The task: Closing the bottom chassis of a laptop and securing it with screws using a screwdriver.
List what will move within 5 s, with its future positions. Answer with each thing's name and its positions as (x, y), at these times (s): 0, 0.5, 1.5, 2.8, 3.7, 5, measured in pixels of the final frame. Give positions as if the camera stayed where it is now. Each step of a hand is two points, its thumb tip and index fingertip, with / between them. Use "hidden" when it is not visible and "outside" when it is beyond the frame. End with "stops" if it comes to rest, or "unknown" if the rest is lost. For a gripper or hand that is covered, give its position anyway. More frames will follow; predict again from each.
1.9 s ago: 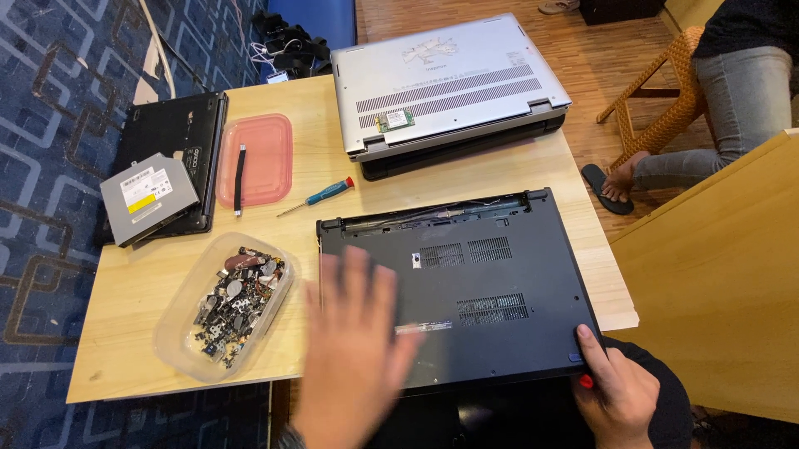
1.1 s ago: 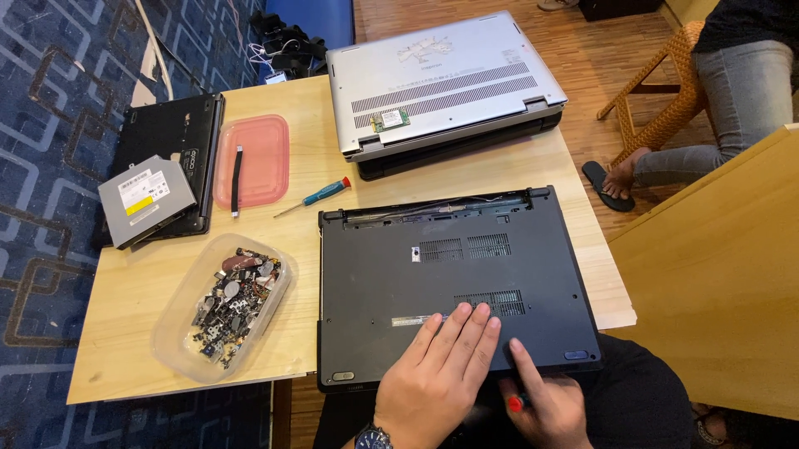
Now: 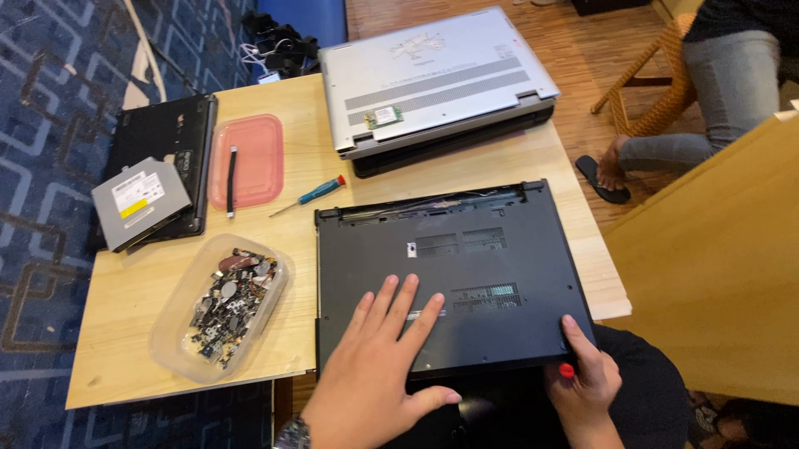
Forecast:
left hand: (456, 392)/(441, 297) (521, 308)/(505, 213) (569, 306)/(551, 198) (556, 318)/(538, 185) (555, 274)/(534, 188) (562, 280)/(530, 194)
right hand: (562, 349)/(570, 326) (551, 345)/(563, 327) (550, 344)/(568, 329) (540, 346)/(567, 329) (541, 347)/(568, 327) (529, 355)/(573, 331)

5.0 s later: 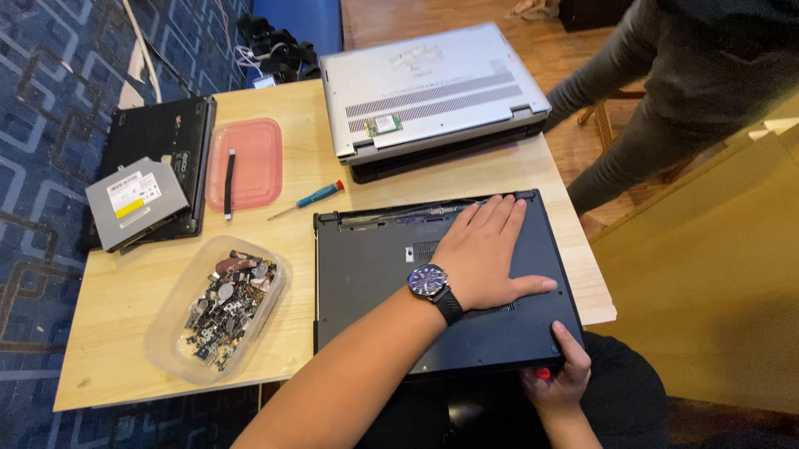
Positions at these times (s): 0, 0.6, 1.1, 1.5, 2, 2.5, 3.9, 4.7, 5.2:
left hand: (552, 285)/(521, 203) (437, 312)/(404, 222) (395, 284)/(328, 223) (393, 271)/(327, 216) (392, 273)/(330, 216) (392, 276)/(325, 213) (382, 260)/(326, 211) stops

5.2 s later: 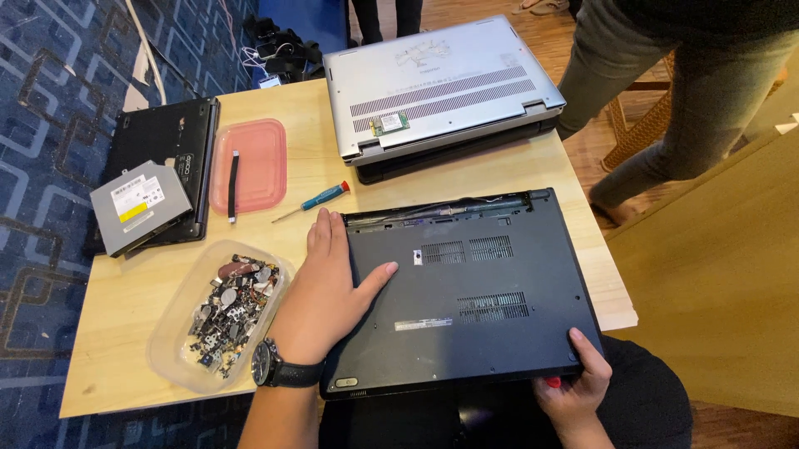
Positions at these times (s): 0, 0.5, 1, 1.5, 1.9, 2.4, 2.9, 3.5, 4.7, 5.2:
teal screwdriver with red cap: (553, 382) (547, 378) (547, 381) (544, 378) (546, 381) (549, 381) (548, 377) (564, 388) (669, 381) (494, 188)
left hand: (391, 262)/(334, 212) (401, 274)/(343, 234) (398, 267)/(339, 222) (359, 251)/(325, 244) (412, 293)/(371, 250) (334, 349)/(307, 398) (337, 368)/(347, 406) (361, 368)/(373, 349) (382, 378)/(375, 319) (375, 367)/(374, 320)
right hand: (535, 363)/(580, 338) (534, 356)/(573, 337) (528, 357)/(569, 338) (530, 358)/(568, 336) (532, 359)/(568, 338) (539, 359)/(573, 340) (536, 354)/(574, 337) (539, 382)/(628, 339) (700, 365)/(656, 361) (470, 209)/(472, 188)

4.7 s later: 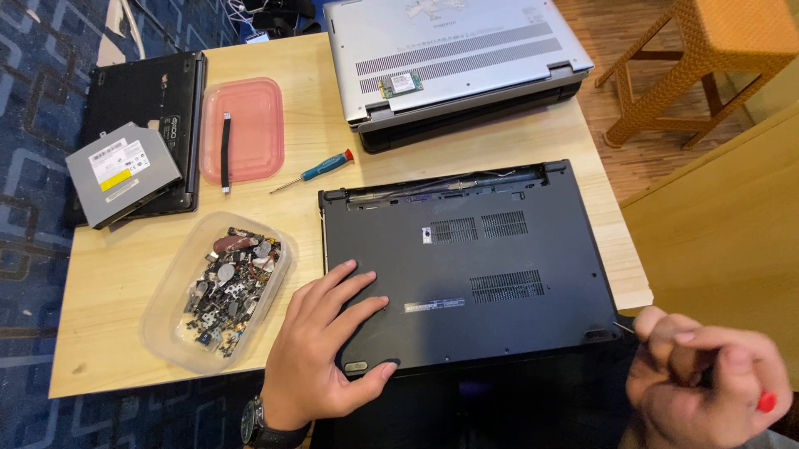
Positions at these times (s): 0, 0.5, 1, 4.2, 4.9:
teal screwdriver with red cap: (699, 368) (511, 163) (504, 151) (575, 91) (577, 96)
left hand: (394, 363)/(387, 302) (387, 353)/(385, 303) (386, 344)/(386, 298) (372, 335)/(388, 315) (376, 332)/(380, 310)
right hand: (735, 353)/(684, 347) (485, 185)/(487, 162) (473, 155)/(474, 159) (605, 42)/(578, 87) (608, 47)/(585, 90)

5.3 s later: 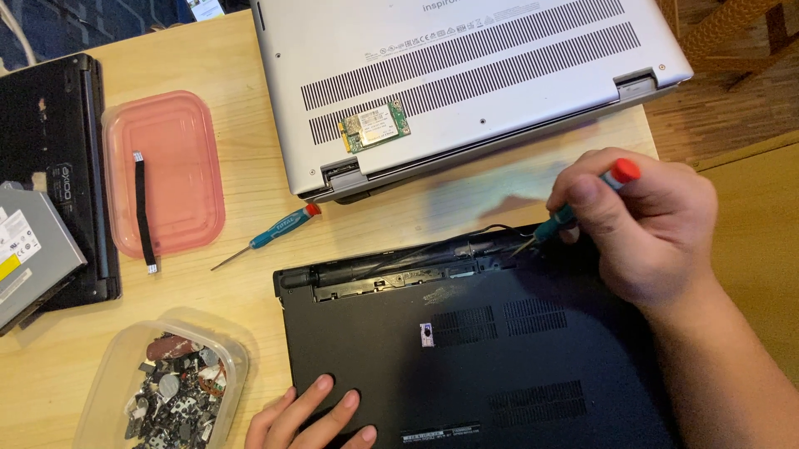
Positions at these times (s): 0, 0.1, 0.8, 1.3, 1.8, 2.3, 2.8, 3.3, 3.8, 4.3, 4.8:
teal screwdriver with red cap: (564, 216) (559, 219) (606, 211) (614, 231) (611, 266) outside (598, 306) (602, 311) (603, 318) (599, 322) outside
left hand: (363, 429)/(377, 420) (364, 427)/(376, 421) (363, 434)/(377, 424) (362, 433)/(375, 424) (358, 431)/(376, 424) outside outside outside outside outside outside
right hand: (576, 179)/(558, 206) (557, 187)/(547, 214) (585, 183)/(594, 213) (567, 225)/(569, 238) (593, 272)/(542, 215) (744, 318)/(722, 294) (610, 312)/(556, 279) (617, 323)/(578, 279) (621, 319)/(569, 277) (625, 320)/(558, 284) outside/(745, 428)

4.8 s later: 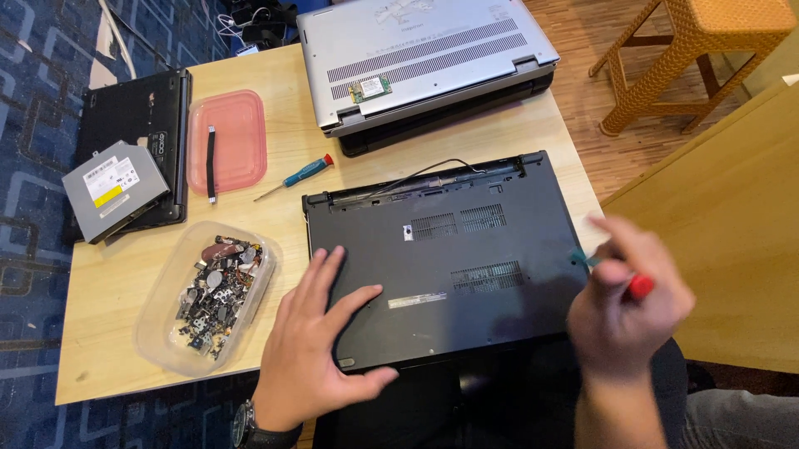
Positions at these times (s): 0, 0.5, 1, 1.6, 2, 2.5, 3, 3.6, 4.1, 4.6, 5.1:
black laptop with vented bottom cover: (444, 259) (462, 248) stops
teal screwdriver with red cap: (599, 268) (369, 247) (435, 229) (510, 170) (573, 121) (570, 146) (567, 168) (565, 189) (556, 195) stops
left hand: (392, 366)/(380, 289) (417, 366)/(397, 296) (423, 367)/(404, 295) (422, 366)/(402, 295) (423, 368)/(404, 297) (421, 367)/(403, 296) (420, 367)/(399, 295) (421, 365)/(404, 293) outside (480, 407)/(483, 401) (352, 177)/(351, 175)
right hand: (600, 261)/(584, 214) (381, 278)/(368, 235) (451, 238)/(447, 215) (402, 214)/(421, 227) (572, 122)/(604, 138) (462, 193)/(484, 211) (444, 205)/(466, 226) (576, 206)/(574, 196) (562, 206)/(567, 202) (566, 204)/(567, 195) (568, 214)/(566, 201)

